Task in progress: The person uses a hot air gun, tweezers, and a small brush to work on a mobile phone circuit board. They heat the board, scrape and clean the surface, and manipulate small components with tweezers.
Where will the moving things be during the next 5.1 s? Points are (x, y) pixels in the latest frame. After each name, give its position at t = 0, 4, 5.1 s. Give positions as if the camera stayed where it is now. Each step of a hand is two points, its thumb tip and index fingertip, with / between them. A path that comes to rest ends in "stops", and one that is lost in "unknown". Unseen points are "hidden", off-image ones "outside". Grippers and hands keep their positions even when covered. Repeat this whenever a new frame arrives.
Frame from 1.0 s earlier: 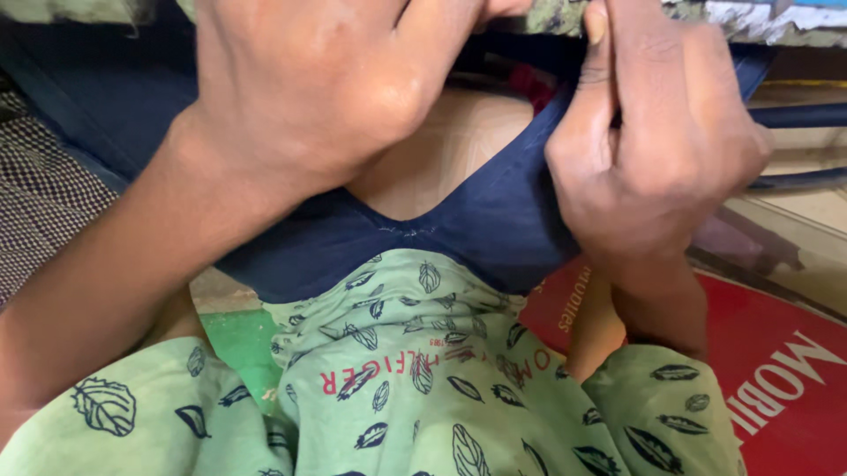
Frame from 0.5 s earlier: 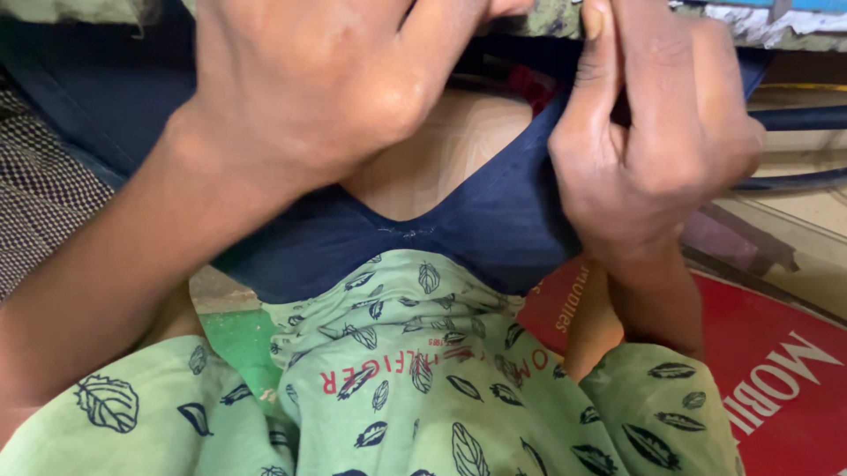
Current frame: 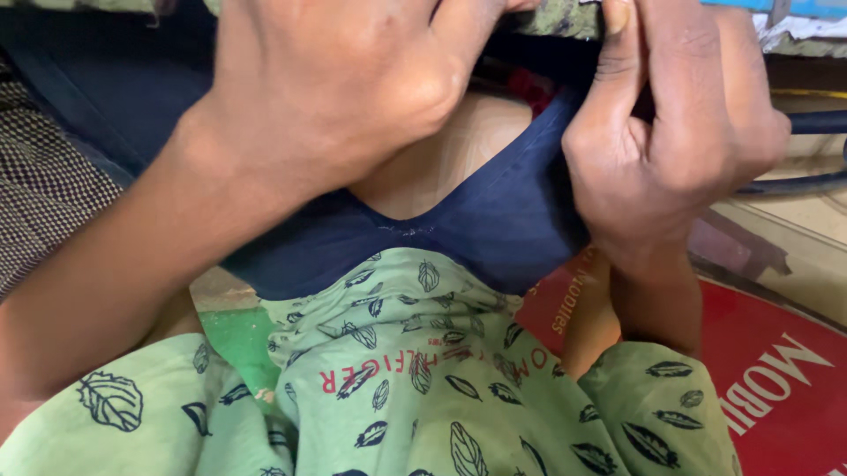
left hand: outside (436, 38)/(434, 9) (394, 23)/outside
right hand: (634, 54)/outside (603, 96)/(617, 27) outside

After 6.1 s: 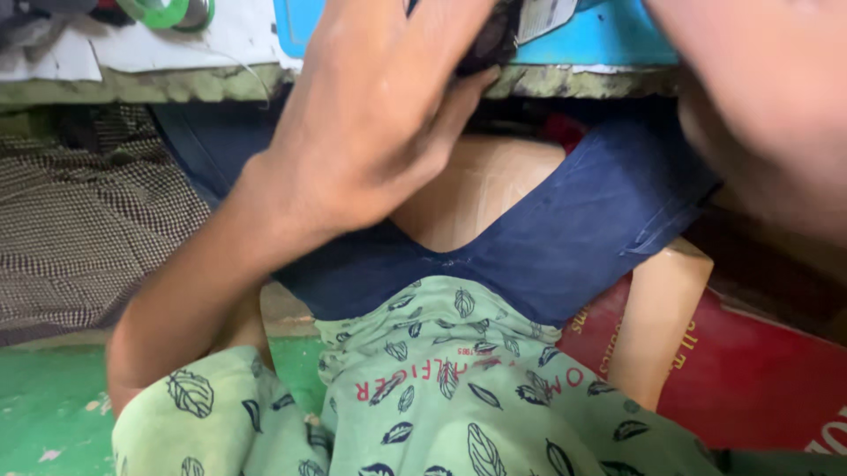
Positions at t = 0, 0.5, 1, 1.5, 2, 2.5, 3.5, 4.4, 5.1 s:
phone circuit board with screen: (519, 24) (575, 2) (580, 13) (574, 25) (590, 33) (597, 41) (588, 33) (583, 4) (594, 7)
small silver-handled brush: hidden (752, 13) (740, 12) (675, 68) (687, 144) (590, 102) hidden hidden hidden
left hand: (456, 87)/(476, 2) (466, 73)/(500, 2) (482, 65)/(511, 10) (464, 92)/(487, 66) (467, 120)/(497, 81) (461, 114)/(496, 82) (468, 105)/(496, 81) (474, 82)/(497, 59) (474, 79)/(496, 51)

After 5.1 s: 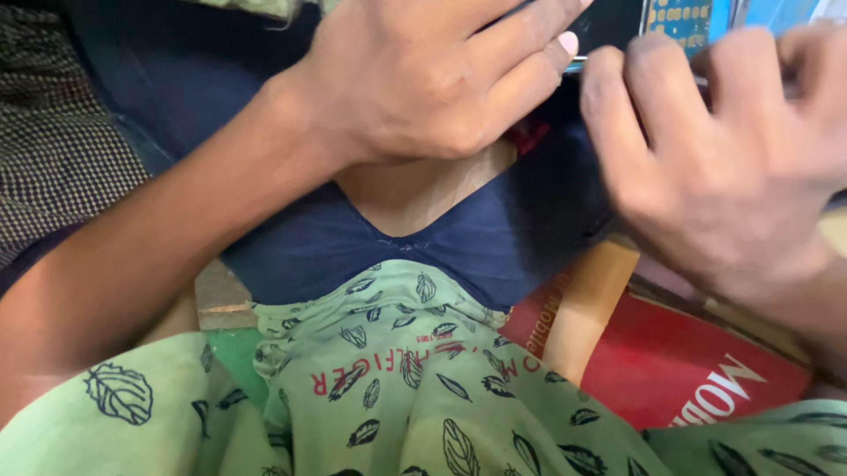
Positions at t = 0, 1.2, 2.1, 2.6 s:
phone circuit board with screen: (622, 22) outside outside outside
left hand: (492, 71)/(519, 46) (523, 35)/(564, 3) (543, 18)/outside (542, 31)/(573, 1)
right hand: (636, 105)/(636, 62) (664, 77)/(650, 40) (677, 64)/outside (659, 107)/(671, 51)

